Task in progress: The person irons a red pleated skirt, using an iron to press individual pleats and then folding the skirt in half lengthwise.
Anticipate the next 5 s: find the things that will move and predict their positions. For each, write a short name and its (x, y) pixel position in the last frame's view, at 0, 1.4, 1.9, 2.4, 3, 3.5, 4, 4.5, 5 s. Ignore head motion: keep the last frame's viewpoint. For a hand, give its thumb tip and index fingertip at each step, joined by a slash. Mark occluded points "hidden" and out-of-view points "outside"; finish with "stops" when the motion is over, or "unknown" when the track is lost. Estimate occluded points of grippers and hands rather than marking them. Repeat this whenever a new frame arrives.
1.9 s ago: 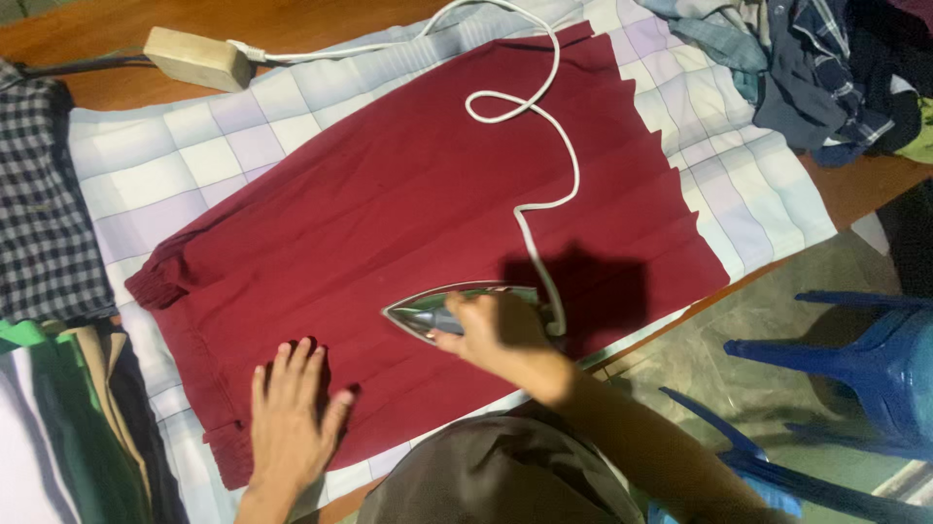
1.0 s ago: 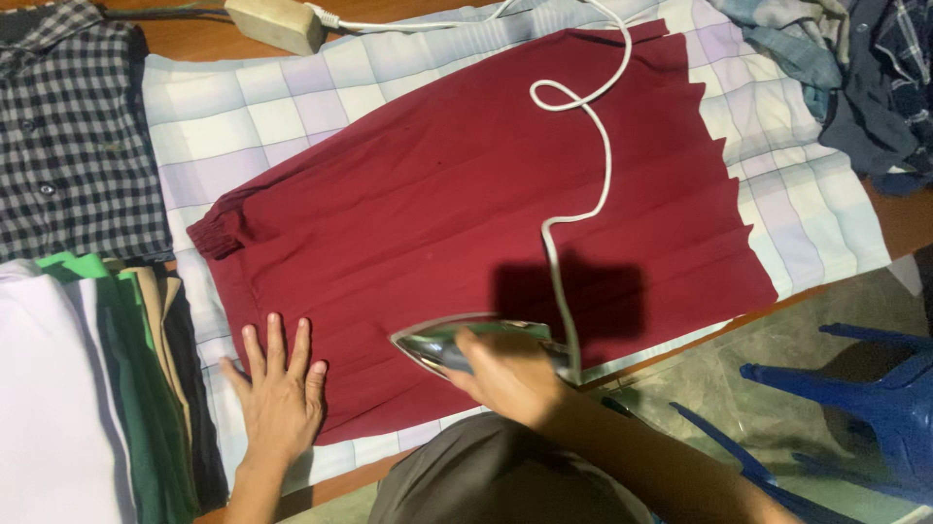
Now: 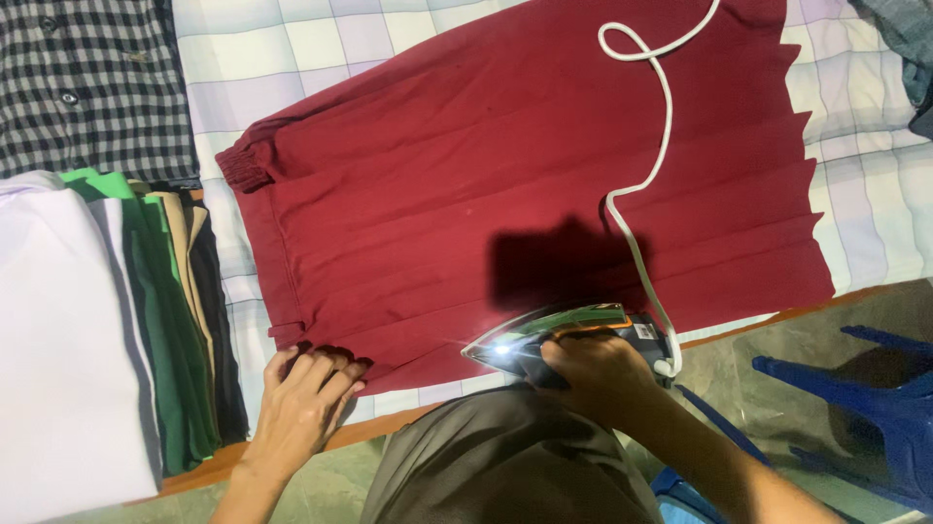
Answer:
electric iron with white cord: (569, 345) (489, 345) (495, 347) (504, 338) (580, 294) (737, 292) (814, 204) (799, 231) (818, 254)
left hand: (358, 389)/(358, 369) (332, 366)/(317, 365) (318, 362)/(313, 342) (320, 339)/(309, 309) (406, 303)/(368, 259) (510, 279)/(457, 228) (528, 279)/(483, 226) (524, 278)/(482, 226) (517, 287)/(476, 235)
right hand: (540, 391)/(558, 362) (452, 395)/(467, 361) (463, 392)/(475, 372) (476, 369)/(496, 351) (543, 297)/(577, 283) (722, 266)/(717, 265) (811, 169)/(855, 165) (797, 189)/(813, 210) (791, 220)/(803, 199)

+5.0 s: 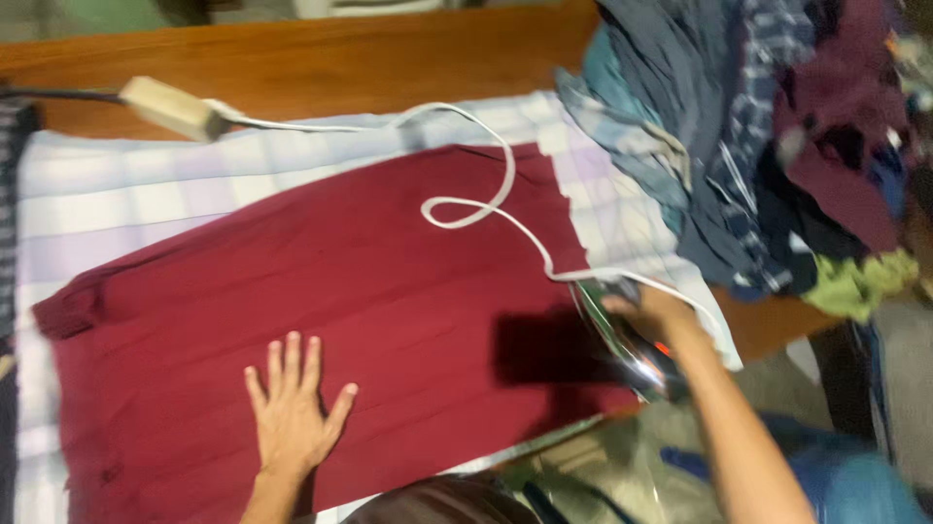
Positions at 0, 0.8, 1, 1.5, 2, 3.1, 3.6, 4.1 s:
electric iron with white cord: (634, 332) (393, 269) (389, 268) (244, 286) (175, 296) (162, 307) (159, 314) (285, 273)
left hand: (353, 387)/(309, 338) (129, 356)/(71, 317) (101, 360)/(48, 324) (68, 370)/(42, 341) (55, 378)/(34, 346) outside outside (22, 369)/(6, 345)
right hand: (605, 304)/(616, 285) (364, 281)/(387, 258) (357, 282)/(370, 246) (218, 310)/(232, 275) (138, 318)/(158, 286) (129, 332)/(138, 298) (128, 344)/(142, 310) (249, 295)/(259, 258)

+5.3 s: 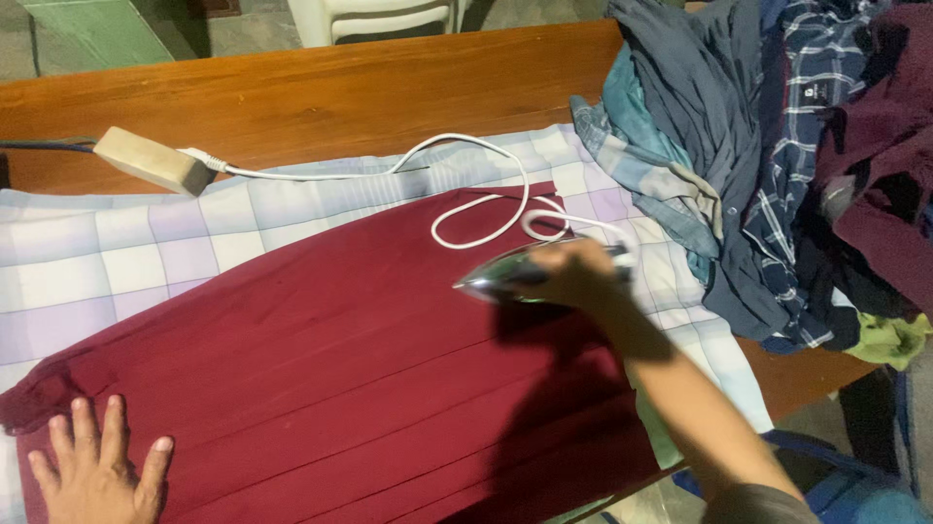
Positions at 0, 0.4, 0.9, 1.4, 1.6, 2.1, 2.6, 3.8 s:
electric iron with white cord: (542, 272) (526, 281) (553, 268) (503, 287) (506, 269) (512, 233) (548, 219) (438, 235)
left hand: (169, 443)/(109, 399) (170, 442)/(110, 399) (169, 440)/(110, 403) (187, 387)/(124, 358) (191, 371)/(120, 344) (196, 372)/(124, 342) (194, 379)/(125, 345) (73, 413)/(6, 386)
right hand: (507, 287)/(541, 270) (490, 301)/(503, 275) (514, 282)/(541, 263) (466, 307)/(485, 282) (472, 283)/(498, 260) (483, 244)/(513, 220) (523, 224)/(550, 201) (408, 256)/(435, 231)

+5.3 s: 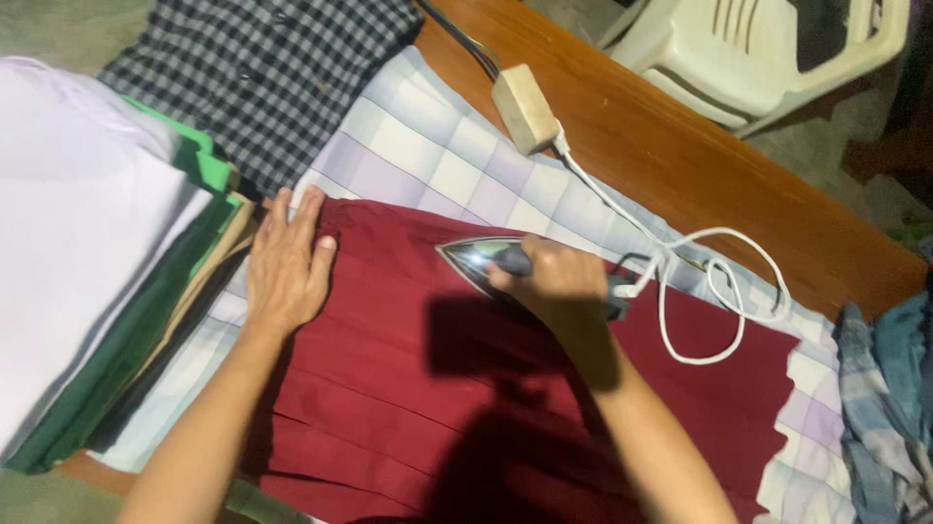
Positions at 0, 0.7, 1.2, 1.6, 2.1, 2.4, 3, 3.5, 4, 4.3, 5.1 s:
electric iron with white cord: (528, 272) (456, 262) (556, 283) (509, 250) (619, 286) (784, 370) (772, 378) (753, 351) (768, 346) (818, 369) (771, 447)
left hand: (331, 241)/(315, 194) (323, 241)/(311, 194) (323, 240)/(317, 198) (341, 247)/(332, 202) (332, 241)/(329, 199) (335, 242)/(336, 200) (349, 226)/(332, 210) (325, 218)/(320, 216) (309, 206)/(299, 203) (313, 213)/(295, 209) (463, 345)/(459, 278)
right hand: (487, 271)/(526, 266) (408, 266)/(454, 257) (522, 279)/(566, 270) (459, 242)/(501, 234) (568, 279)/(605, 261) (739, 354)/(782, 342) (717, 363)/(759, 369) (679, 329)/(712, 327) (703, 322)/(739, 308) (762, 335)/(797, 342) (709, 399)/(748, 417)

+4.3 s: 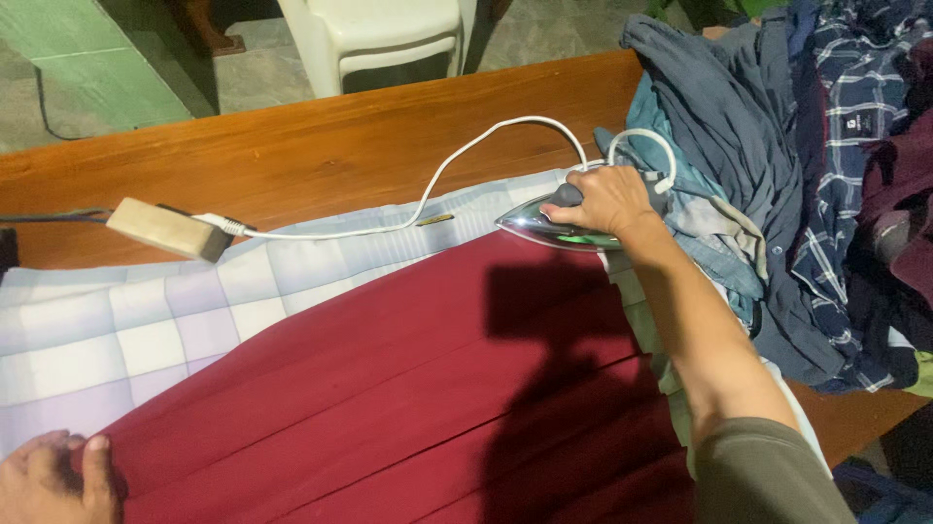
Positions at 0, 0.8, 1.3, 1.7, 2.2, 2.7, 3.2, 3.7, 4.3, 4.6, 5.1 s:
electric iron with white cord: (583, 215) (598, 323) (605, 257) (582, 399) (643, 434) (709, 348) (635, 400) (667, 302) (692, 384) stops
red pleated skirt: (401, 408) (401, 408) (401, 408) (401, 408) (401, 408) (401, 408) (401, 408) (401, 408) (401, 408) (399, 471) (376, 440)
left hand: (94, 450)/(72, 462) (307, 448)/(253, 398) (308, 441)/(254, 394) (316, 448)/(265, 400) (369, 482)/(316, 434) (370, 486)/(316, 438) (365, 458)/(306, 414) (359, 453)/(300, 408) outside outside outside
right hand: (542, 214)/(575, 193) (541, 302)/(580, 287) (567, 214)/(613, 210) (516, 368)/(551, 338) (570, 364)/(602, 363) (671, 292)/(709, 291) (569, 356)/(600, 334) (638, 267)/(683, 249) (502, 466)/(518, 414) (501, 470)/(515, 423) (600, 468)/(623, 438)

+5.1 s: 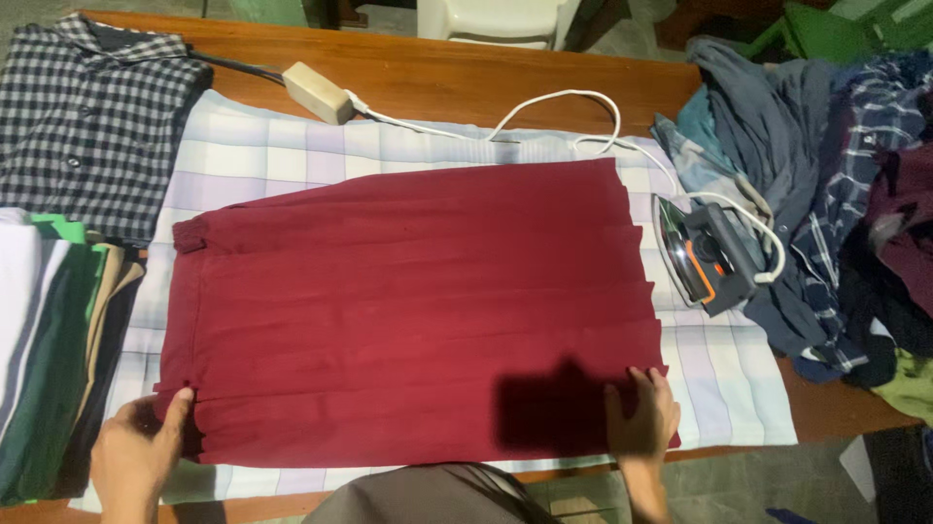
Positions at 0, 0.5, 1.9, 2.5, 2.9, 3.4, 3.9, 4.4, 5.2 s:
electric iron with white cord: (703, 256) (703, 256) (574, 313) (638, 283) (639, 272) (625, 328) (665, 336) (731, 347) (731, 347)
red pleated skirt: (423, 320) (421, 325) (419, 278) (419, 278) (419, 278) (419, 278) (419, 278) (419, 278) (454, 335)
left hand: (189, 395)/(154, 411) (202, 348)/(150, 354) (441, 317)/(408, 265) (445, 312)/(410, 262) (444, 314)/(409, 262) (445, 364)/(420, 303) (446, 375)/(419, 317) (293, 347)/(251, 311) (219, 336)/(174, 345)
right hand: (606, 389)/(632, 368) (607, 357)/(627, 337) (539, 326)/(567, 320) (614, 262)/(645, 270) (621, 248)/(658, 245) (591, 330)/(610, 322) (644, 308)/(675, 314) (632, 334)/(669, 300) (484, 391)/(503, 348)

